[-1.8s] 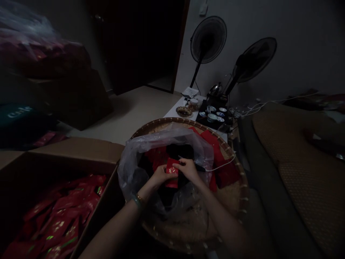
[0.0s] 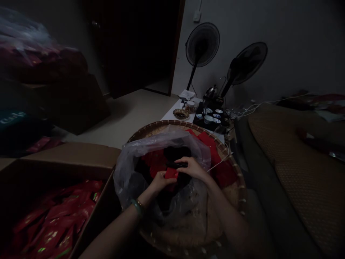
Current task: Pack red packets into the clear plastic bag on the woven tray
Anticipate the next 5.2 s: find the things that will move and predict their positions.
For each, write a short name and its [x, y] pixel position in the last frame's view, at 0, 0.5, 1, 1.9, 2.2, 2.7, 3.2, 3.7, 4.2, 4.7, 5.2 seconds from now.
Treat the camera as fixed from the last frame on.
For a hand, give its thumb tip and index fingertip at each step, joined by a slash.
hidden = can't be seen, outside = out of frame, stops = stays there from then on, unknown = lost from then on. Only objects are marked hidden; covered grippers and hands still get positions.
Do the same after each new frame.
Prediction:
black heat sealer with white cord: [187, 168] [187, 168] [185, 166] [189, 160] [190, 163] [189, 168] stops
left hand: [178, 181]/[176, 177] [178, 186]/[176, 181] [177, 184]/[176, 179] [176, 184]/[175, 180] [176, 185]/[175, 179] [167, 169]/[168, 170] unknown
right hand: [177, 170]/[174, 163] [178, 169]/[175, 163] [179, 169]/[177, 160] [184, 162]/[182, 154] [182, 159]/[180, 156] [171, 172]/[171, 171] [157, 162]/[155, 157] [164, 167]/[163, 157] [168, 162]/[169, 156] [157, 173]/[157, 168] [159, 167]/[161, 167]

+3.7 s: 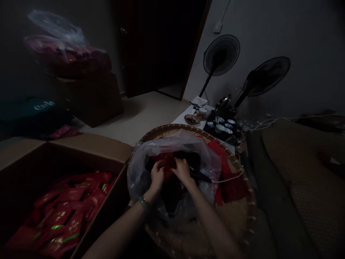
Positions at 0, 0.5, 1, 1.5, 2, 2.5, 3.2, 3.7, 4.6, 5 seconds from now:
red foil packet: [167, 168] [169, 165] [166, 165] [168, 168] [170, 174] [171, 177] [178, 168] [175, 167] [176, 170] hidden
left hand: [163, 169]/[164, 161] [163, 163]/[160, 158] [163, 164]/[161, 159] [164, 165]/[164, 161] [168, 167]/[168, 166] [169, 169]/[169, 168] [176, 180]/[176, 175] [168, 168]/[168, 161] [168, 166]/[171, 163] [176, 180]/[179, 165]
right hand: [173, 169]/[173, 159] [179, 164]/[179, 159] [167, 174]/[167, 168] [170, 168]/[171, 168] [177, 167]/[175, 158] [178, 167]/[175, 162] [186, 163]/[187, 168] [184, 167]/[181, 166] [177, 171]/[172, 169] [176, 175]/[172, 174]

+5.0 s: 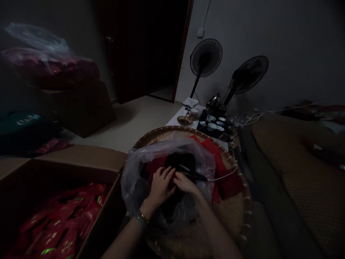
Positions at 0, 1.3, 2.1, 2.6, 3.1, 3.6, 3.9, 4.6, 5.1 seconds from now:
handful of dark tea leaves: hidden hidden hidden [189, 163] [180, 175] [176, 181] [174, 183] [170, 182] [169, 181]
left hand: [172, 184]/[173, 168] [169, 182]/[172, 169] [172, 181]/[171, 176] [168, 178]/[170, 179] [166, 184]/[173, 182] [167, 186]/[172, 183] [166, 186]/[171, 181] [164, 187]/[167, 172] [164, 186]/[166, 172]
right hand: [171, 178]/[168, 178] [189, 163]/[182, 160] [190, 164]/[186, 159] [187, 161]/[186, 156] [185, 180]/[178, 170] [177, 192]/[173, 176] [175, 188]/[171, 182] [171, 187]/[166, 179] [173, 187]/[168, 179]

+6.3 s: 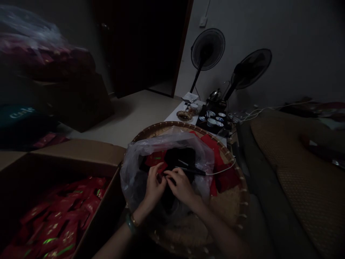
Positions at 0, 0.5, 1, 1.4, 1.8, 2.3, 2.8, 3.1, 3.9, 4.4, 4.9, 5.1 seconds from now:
left hand: [162, 178]/[163, 164] [160, 178]/[165, 167] [160, 174]/[164, 172] [159, 171]/[163, 170] [160, 173]/[164, 171] [160, 172]/[163, 171] [162, 171]/[164, 171] [162, 171]/[164, 171] [162, 171]/[164, 170] [162, 171]/[165, 169] [160, 172]/[163, 171] [159, 174]/[163, 173]
right hand: [169, 179]/[163, 173] [167, 189]/[163, 185] [174, 162]/[171, 159] [172, 158]/[171, 156] [174, 162]/[172, 158] [175, 160]/[174, 158] [175, 167]/[177, 164] [168, 175]/[168, 173] [171, 177]/[168, 174] [172, 176]/[165, 174] [170, 181]/[166, 177] [171, 181]/[168, 180]

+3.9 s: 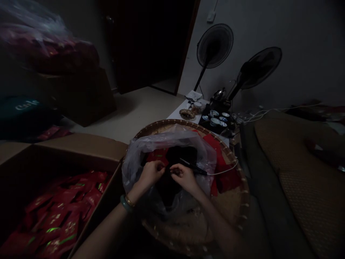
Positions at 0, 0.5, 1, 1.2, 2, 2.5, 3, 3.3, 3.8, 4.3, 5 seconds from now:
red foil packet: hidden hidden hidden hidden [176, 174] [177, 177] [173, 188] [173, 183] [174, 175] [174, 180] [175, 183]
left hand: [163, 169]/[165, 168] [163, 168]/[166, 166] [162, 170]/[165, 168] [161, 171]/[164, 170] [166, 180]/[165, 181] [175, 187]/[176, 178] [178, 175]/[177, 176] [175, 170]/[174, 172] [180, 183]/[178, 177] [177, 189]/[182, 178] [174, 188]/[171, 190]
right hand: [172, 175]/[169, 171] [173, 173]/[167, 172] [172, 179]/[168, 175] [173, 179]/[169, 178] [182, 174]/[182, 175] [177, 179]/[176, 179] [178, 176]/[179, 176] [178, 174]/[179, 173] [178, 174]/[180, 177] [185, 196]/[183, 187] [179, 181]/[177, 182]

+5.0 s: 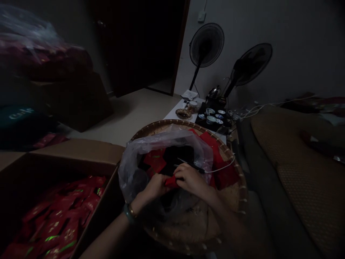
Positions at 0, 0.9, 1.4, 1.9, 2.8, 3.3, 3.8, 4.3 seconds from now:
red foil packet: [171, 183] [170, 184] [169, 178] [169, 174] [177, 175] [176, 175] [177, 174] [175, 172]
left hand: [172, 187]/[168, 190] [172, 174]/[173, 176] [177, 180]/[176, 177] [176, 175]/[175, 172] [185, 175]/[182, 173] [184, 175]/[181, 173] [183, 177]/[182, 174] [182, 174]/[180, 173]
right hand: [176, 180]/[173, 182] [173, 173]/[174, 175] [176, 166]/[176, 166] [186, 167]/[185, 157] [184, 166]/[181, 161] [183, 166]/[181, 161] [188, 164]/[185, 157] [184, 165]/[182, 159]

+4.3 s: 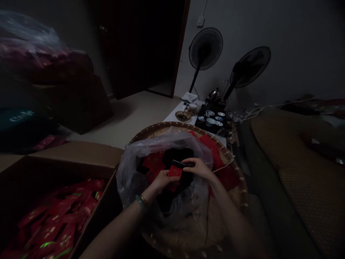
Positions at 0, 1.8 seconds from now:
red foil packet: [174, 176] [167, 172]
left hand: [181, 179]/[179, 177] [166, 175]/[167, 171]
right hand: [183, 169]/[181, 162] [171, 165]/[174, 161]

